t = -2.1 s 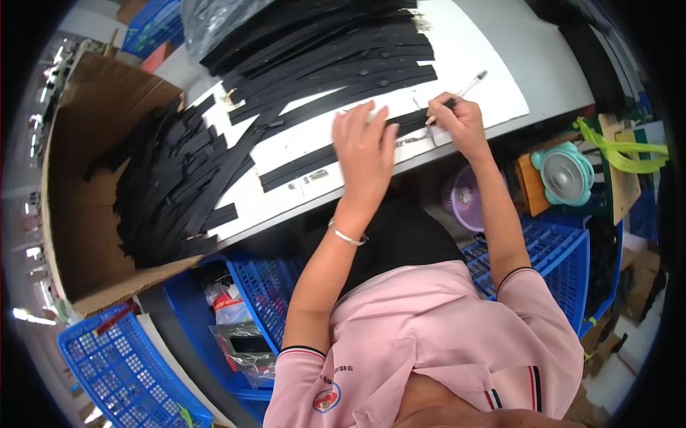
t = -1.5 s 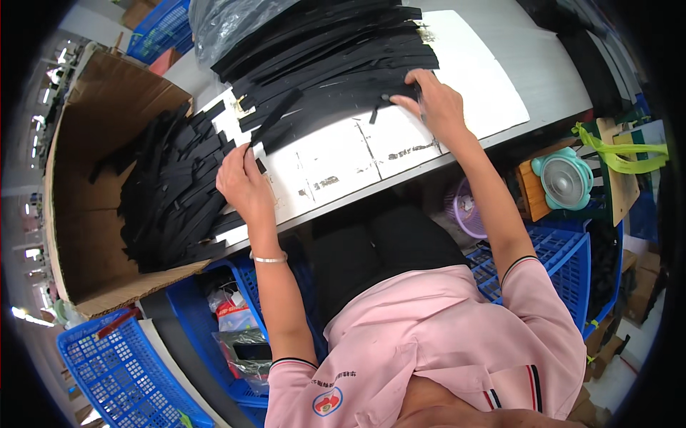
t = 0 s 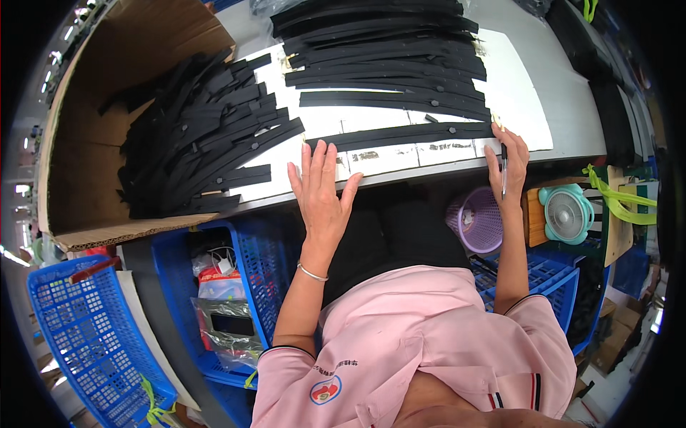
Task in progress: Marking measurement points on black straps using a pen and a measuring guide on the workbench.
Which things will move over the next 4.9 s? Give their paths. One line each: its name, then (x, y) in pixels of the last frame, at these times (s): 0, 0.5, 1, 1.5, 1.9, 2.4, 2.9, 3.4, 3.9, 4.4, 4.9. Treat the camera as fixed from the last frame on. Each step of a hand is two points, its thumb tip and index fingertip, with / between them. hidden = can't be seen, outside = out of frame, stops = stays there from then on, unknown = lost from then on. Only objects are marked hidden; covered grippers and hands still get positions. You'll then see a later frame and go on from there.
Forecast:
clear pen with black grip: (504, 166) (389, 118) (380, 123) (379, 123) (450, 116) (444, 117) (443, 119) (473, 118) (498, 114) (486, 118) (485, 119)
left hand: (357, 177)/(331, 148) (363, 175)/(336, 145) (363, 175)/(337, 145) (364, 175)/(338, 145) (360, 175)/(336, 145) (386, 178)/(365, 140) (409, 171)/(400, 142) (405, 171)/(398, 143) (440, 153)/(437, 136) (456, 139)/(456, 129) (453, 138)/(454, 128)
right hand: (489, 146)/(495, 131) (359, 123)/(358, 125) (352, 126)/(356, 130) (353, 136)/(355, 142) (419, 113)/(418, 117) (417, 116)/(418, 124) (417, 122)/(419, 132) (448, 118)/(444, 127) (476, 109)/(471, 117) (468, 112)/(467, 125) (467, 118)/(465, 127)

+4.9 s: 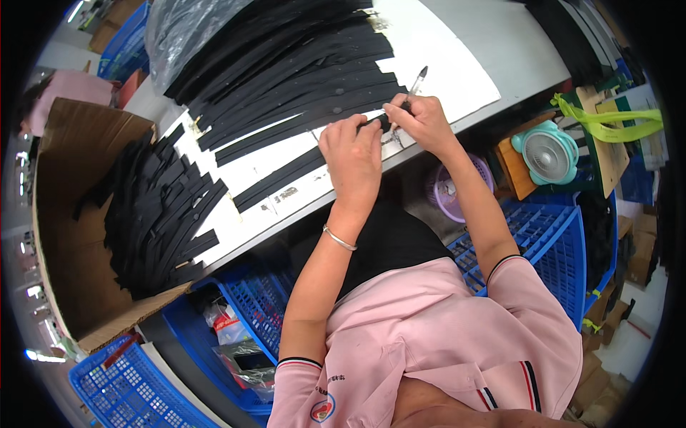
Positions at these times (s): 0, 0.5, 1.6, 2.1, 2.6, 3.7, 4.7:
clear pen with black grip: (408, 98) (431, 92) (398, 111) (409, 176) (445, 150) (299, 149) (312, 146)
black zipper strap: (304, 122) (282, 87) (285, 106) (285, 106) (285, 106) hidden hidden
black zipper strap: (315, 158) (284, 102) (292, 114) stops
black zipper strap: hidden (195, 223) (234, 212) (288, 174) (321, 154) stops
left hand: (377, 135)/(376, 124) (331, 78)/(326, 47) (308, 165)/(297, 155) (354, 168)/(334, 134) (316, 201)/(284, 176) (302, 205)/(269, 185) (302, 206)/(269, 186)
right hand: (387, 108)/(391, 116) (404, 96)/(403, 109) (376, 110)/(369, 92) (385, 156)/(384, 134) (422, 150)/(424, 112) (272, 168)/(289, 173) (290, 170)/(294, 177)

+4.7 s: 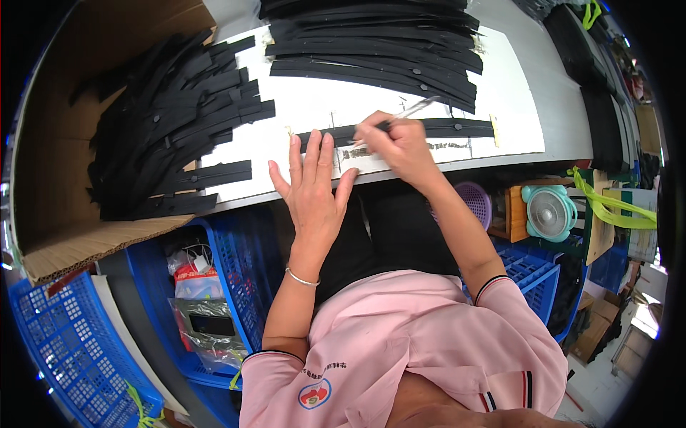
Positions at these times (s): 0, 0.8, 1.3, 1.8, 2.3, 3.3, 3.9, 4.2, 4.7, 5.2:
clear pen with black grip: (397, 118) (440, 112) (438, 114) (480, 119) (495, 117) (481, 113) (492, 126) (498, 123) (499, 120) (502, 118)
black zipper strap: (394, 131) (394, 131) (394, 131) (394, 131) (394, 131) (394, 131) (379, 47) (366, 37) (370, 48) (370, 48)
neat stack of black straps: (372, 41) (372, 41) (372, 41) (372, 41) (372, 41) (372, 41) (379, 13) (367, 4) (372, 17) (372, 17)
left hand: (353, 172)/(330, 138) (372, 162)/(356, 127) (394, 137)/(391, 131) (390, 138)/(388, 132) (441, 135)/(441, 126) (450, 131)/(451, 124) (422, 60)/(418, 23) (416, 38)/(407, 3) (270, 84)/(240, 67) (227, 121)/(200, 109)
right hand: (365, 131)/(361, 140) (413, 111)/(412, 120) (412, 117)/(413, 129) (453, 118)/(444, 126) (473, 109)/(466, 119) (463, 116)/(458, 123) (471, 121)/(466, 129) (473, 117)/(468, 124) stops

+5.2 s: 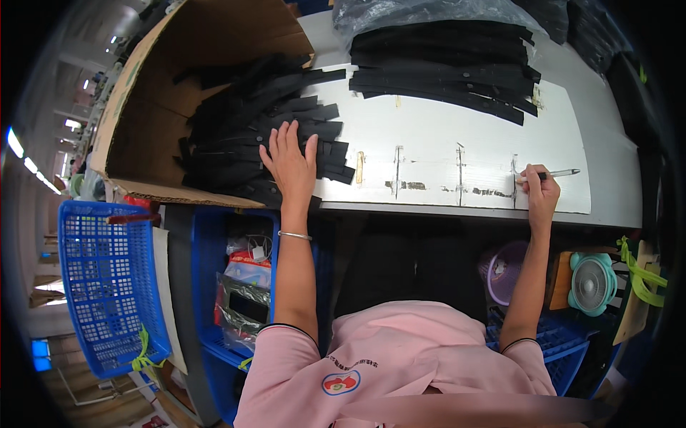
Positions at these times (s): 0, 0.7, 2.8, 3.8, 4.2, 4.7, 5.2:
clear pen with black grip: (550, 174) (550, 177) (535, 222) (435, 162) (433, 166) (502, 167) (494, 167)
left hand: (314, 138)/(293, 122) (331, 147)/(331, 137) (408, 205)/(394, 170) (414, 205)/(395, 172) (413, 205)/(395, 171) (409, 206)/(391, 173) (454, 219)/(442, 174)
right hand: (528, 167)/(522, 174) (529, 168)/(523, 173) (527, 199)/(532, 183) (410, 161)/(411, 162) (407, 169)/(412, 179) (475, 158)/(470, 165) (471, 159)/(469, 170)

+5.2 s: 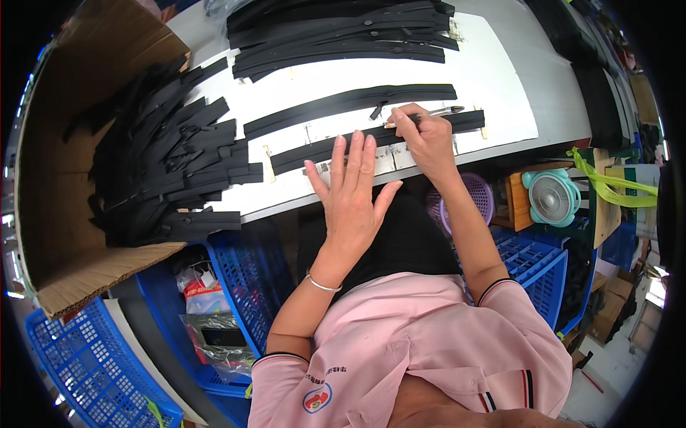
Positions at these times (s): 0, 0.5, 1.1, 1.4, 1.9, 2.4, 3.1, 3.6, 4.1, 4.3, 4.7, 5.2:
clear pen with black grip: (423, 116) (418, 119) (490, 111) (482, 112) (472, 112) (464, 114) (452, 114) (475, 162) (479, 155) (475, 158) (486, 158) (448, 137)
black zipper strap: (377, 136) (377, 136) (377, 136) (377, 136) (377, 136) (377, 136) (370, 92) (372, 79) stops
black zipper strap: (349, 101) (349, 101) (349, 101) (349, 101) (349, 101) (349, 101) (337, 114) (352, 141) (369, 135) (367, 135) (372, 136) (377, 137)
right hand: (394, 113)/(395, 125) (391, 122)/(394, 133) (461, 105)/(451, 113) (457, 103)/(449, 113) (449, 106)/(446, 114) (446, 113)/(445, 125) (428, 104)/(438, 95) (459, 135)/(466, 122) (459, 143)/(467, 122) (458, 145)/(465, 124) (469, 140)/(473, 122) (404, 127)/(392, 117)

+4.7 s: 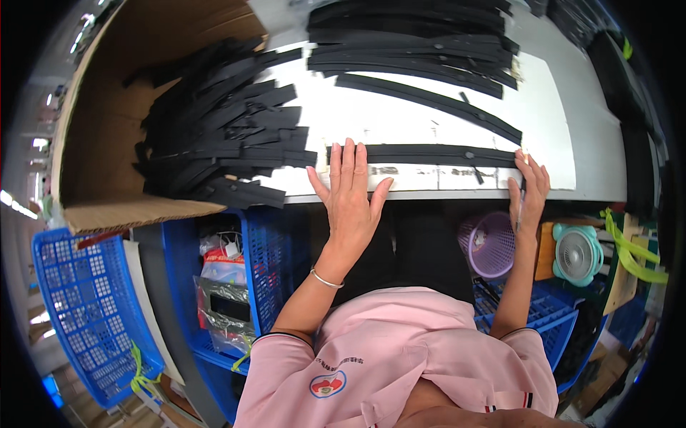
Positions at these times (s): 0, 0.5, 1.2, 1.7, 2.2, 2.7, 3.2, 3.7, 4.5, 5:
clear pen with black grip: (522, 198) (490, 169) (408, 143) (404, 146) (479, 144) (466, 144) (471, 150) (446, 147) (525, 150) (516, 153)
left hand: (388, 183)/(361, 146) (383, 182)/(357, 149) (385, 182)/(358, 150) (382, 183)/(357, 151) (379, 183)/(354, 151) (378, 181)/(354, 149) (424, 167)/(424, 159) (416, 165)/(418, 156) (469, 162)/(470, 153) (481, 161)/(481, 156)
right hand: (510, 178)/(518, 161) (453, 151)/(444, 140) (377, 143)/(379, 143) (374, 152)/(379, 159) (446, 135)/(442, 144) (443, 138)/(444, 146) (445, 144)/(443, 148) (433, 149)/(438, 155) (508, 141)/(498, 148) (497, 147)/(493, 151)

